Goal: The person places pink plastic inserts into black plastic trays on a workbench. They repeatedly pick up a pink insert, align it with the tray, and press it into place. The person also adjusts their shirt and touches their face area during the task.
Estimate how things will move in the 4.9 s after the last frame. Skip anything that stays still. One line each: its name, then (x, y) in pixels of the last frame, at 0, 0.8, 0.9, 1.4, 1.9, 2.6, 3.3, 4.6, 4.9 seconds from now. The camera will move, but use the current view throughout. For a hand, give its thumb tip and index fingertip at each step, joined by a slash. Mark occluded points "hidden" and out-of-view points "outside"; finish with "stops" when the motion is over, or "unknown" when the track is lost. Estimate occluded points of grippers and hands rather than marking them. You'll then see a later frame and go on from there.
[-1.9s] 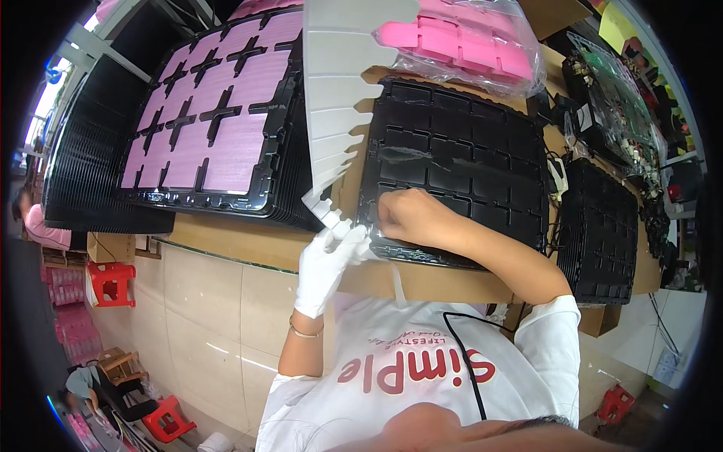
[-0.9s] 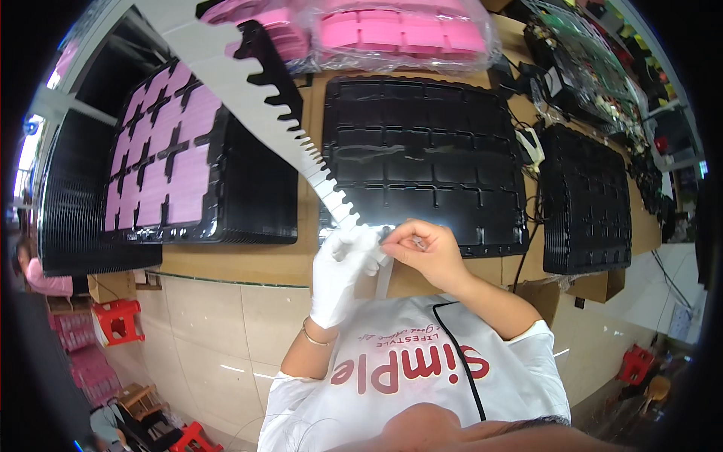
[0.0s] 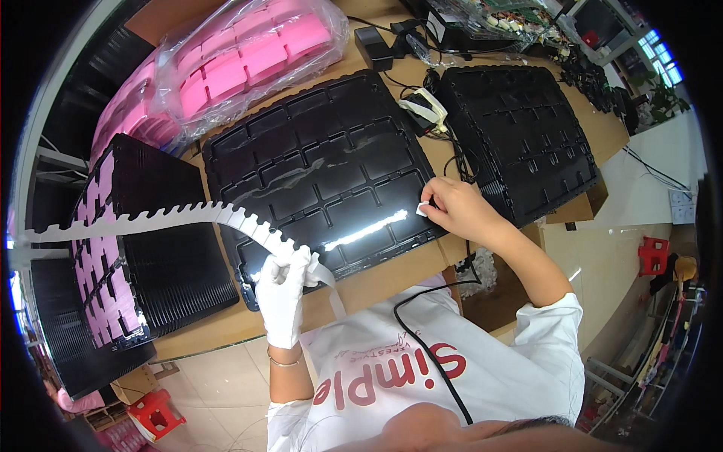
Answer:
long white strip of adhesive tabs: (186, 215) (189, 214) (188, 213) (186, 208) (185, 201) (198, 177) (174, 223) (171, 206) (164, 170)
small white adhesive tab: (421, 209) (420, 211) (419, 212) (420, 209) (440, 220) hidden hidden hidden hidden
small white adhesive tab: hidden hidden hidden hidden hidden hidden (364, 93) (390, 85) hidden
left hand: (301, 251)/(301, 254) (302, 255)/(299, 252) (302, 255)/(300, 252) (303, 254)/(301, 254) (309, 253)/(304, 249) (334, 262)/(333, 250) (290, 244)/(288, 236) (294, 251)/(291, 241) (306, 297)/(300, 291)
right hand: (423, 204)/(430, 201) (425, 211)/(430, 207) (424, 213)/(431, 210) (422, 203)/(430, 198) (447, 220)/(453, 217) (362, 266)/(361, 256) (364, 88)/(366, 83) (397, 85)/(398, 85) (566, 213)/(569, 209)

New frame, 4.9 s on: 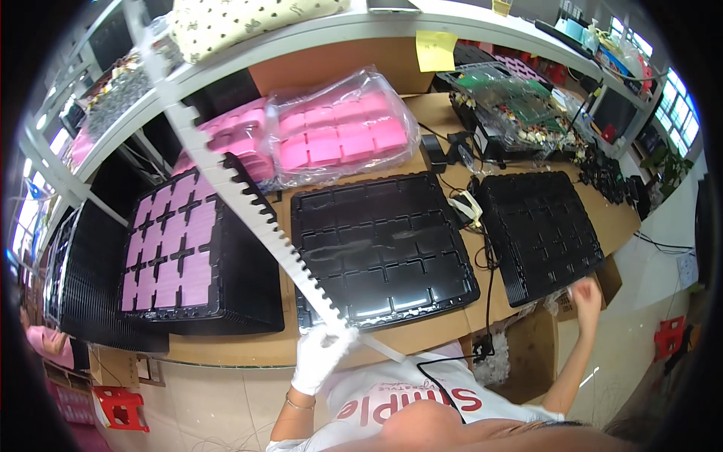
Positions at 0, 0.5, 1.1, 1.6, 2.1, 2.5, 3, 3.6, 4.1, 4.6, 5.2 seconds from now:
long white strip of adhesive tabs: (246, 203) (160, 249) (285, 179) (181, 233) (245, 204) (282, 239) stops
pink slotted insert sheet: hidden hidden (335, 133) (333, 139) (331, 141) (348, 169) (376, 245) stops
left hand: (351, 335)/(346, 330) (338, 375)/(333, 367) (288, 315)/(286, 310) (347, 187)/(340, 185) (278, 171)/(306, 171) (287, 196)/(288, 208) (312, 298)/(301, 322) (306, 291)/(291, 293) (308, 238)/(300, 231) (324, 216)/(310, 205) (300, 307)/(287, 295)
right hand: (571, 293)/(574, 289) (431, 264)/(428, 253) (358, 152)/(356, 147) (356, 144)/(353, 141) (372, 133)/(377, 124) (414, 167)/(409, 170) (450, 276)/(460, 277) (455, 242)/(462, 237) (421, 182)/(417, 170) (421, 199)/(422, 188) (454, 285)/(458, 256)

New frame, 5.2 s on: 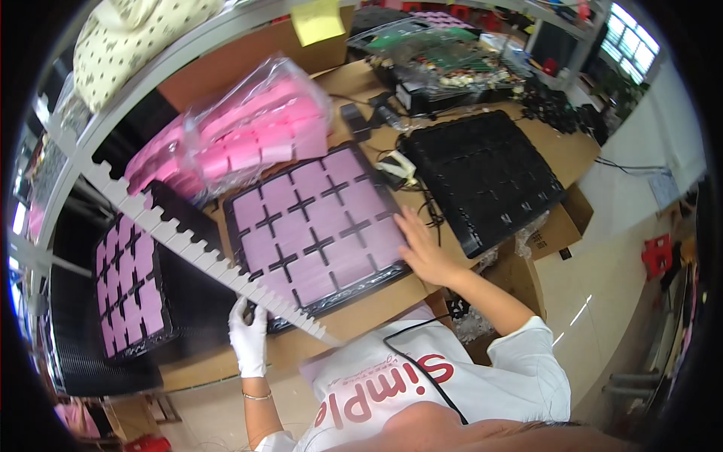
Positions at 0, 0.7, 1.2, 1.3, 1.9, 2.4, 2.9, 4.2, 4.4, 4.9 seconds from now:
long white strip of adhesive tabs: (181, 243) (181, 243) (181, 243) (181, 243) (181, 243) (181, 243) (166, 245) (191, 228) (196, 226) (204, 230)
black plastic tray: (316, 229) (305, 223) (124, 262) (132, 266) (128, 284) stops
pink slotted insert sheet: (314, 226) (304, 216) (121, 258) (129, 262) (126, 283) stops
small white adhesive tab: hidden hidden hidden hidden hidden hidden (294, 317) (253, 207) (254, 205) hidden
left hand: (257, 305)/(244, 296) (237, 277)/(213, 258) (92, 331)/(88, 325) (95, 332)/(92, 327) (182, 312)/(176, 295) (276, 311)/(254, 288) (261, 300)/(265, 302) (261, 290)/(264, 291) (261, 288)/(263, 292) (250, 291)/(254, 294)
right hand: (401, 249)/(399, 218) (412, 241)/(412, 204) (414, 237)/(405, 208) (408, 240)/(400, 212) (393, 249)/(376, 223) (330, 280)/(320, 270) (305, 319)/(304, 314) (253, 203)/(257, 199) (253, 204)/(255, 199) (258, 226)/(255, 232)

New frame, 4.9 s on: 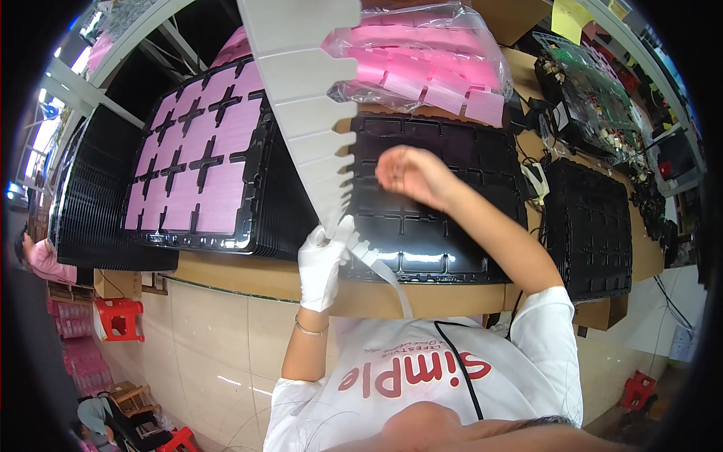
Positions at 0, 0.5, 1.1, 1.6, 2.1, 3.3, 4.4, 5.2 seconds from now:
long white strip of adhesive tabs: (311, 130) (288, 151) (303, 158) (297, 160) (300, 159) (297, 168) (346, 144) (302, 134)
left hand: (348, 225)/(349, 229) (334, 238)/(335, 242) (350, 249)/(347, 250) (345, 247)/(341, 256) (347, 244)/(338, 254) (343, 249)/(338, 257) (378, 235)/(378, 230) (382, 234)/(380, 238)
right hand: (392, 159)/(383, 164) (379, 275)/(381, 268) (370, 253)/(375, 244) (376, 260)/(377, 256) (368, 253)/(370, 244) (371, 252)/(373, 243) (437, 245)/(439, 243) (490, 143)/(497, 142)

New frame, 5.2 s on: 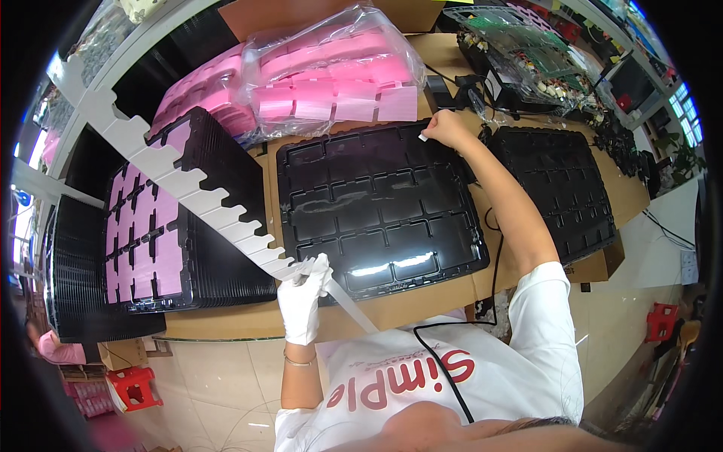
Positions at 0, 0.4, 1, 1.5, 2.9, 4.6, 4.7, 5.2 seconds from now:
long white strip of adhesive tabs: (198, 201) (196, 208) (198, 211) (299, 226) (344, 249) (400, 340) (360, 394) (371, 403)
small white adhesive tab: hidden hidden hidden hidden (456, 246) (539, 305) hidden hidden
left hand: (323, 259)/(324, 263) (322, 260)/(324, 262) (324, 259)/(325, 262) (375, 259)/(371, 264) (375, 264)/(370, 261) (378, 299)/(369, 296) (378, 323)/(371, 321) (362, 380)/(333, 368)
right hand: (425, 135)/(433, 132) (426, 134)/(433, 132) (433, 129)/(433, 131) (383, 276)/(382, 272) (457, 241)/(465, 237) (540, 298)/(545, 299) (538, 313)/(542, 313) (534, 241)/(539, 230)

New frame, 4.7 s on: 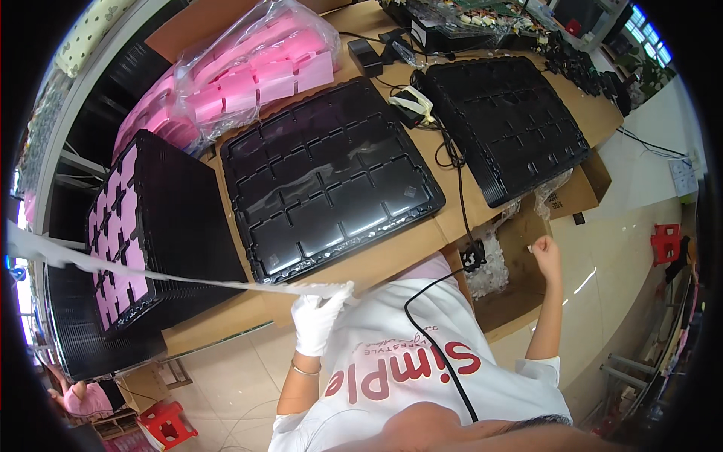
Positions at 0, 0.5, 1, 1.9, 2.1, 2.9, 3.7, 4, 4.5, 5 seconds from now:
long white strip of adhesive tabs: (152, 275) (171, 293) stops
left hand: (347, 289)/(340, 289) (345, 352)/(316, 347) (507, 285)/(491, 249) (561, 364)/(567, 361) (529, 372)/(556, 373) (530, 331)/(542, 302) (502, 316)/(520, 315) (529, 330)/(544, 307) (494, 325)/(487, 314) (591, 365)/(570, 343)
right hand: (528, 248)/(532, 247) (480, 161)/(481, 148) (358, 63)/(358, 60) (387, 96)/(390, 92) (407, 36)/(412, 34) outside outside outside outside (322, 67)/(324, 62)

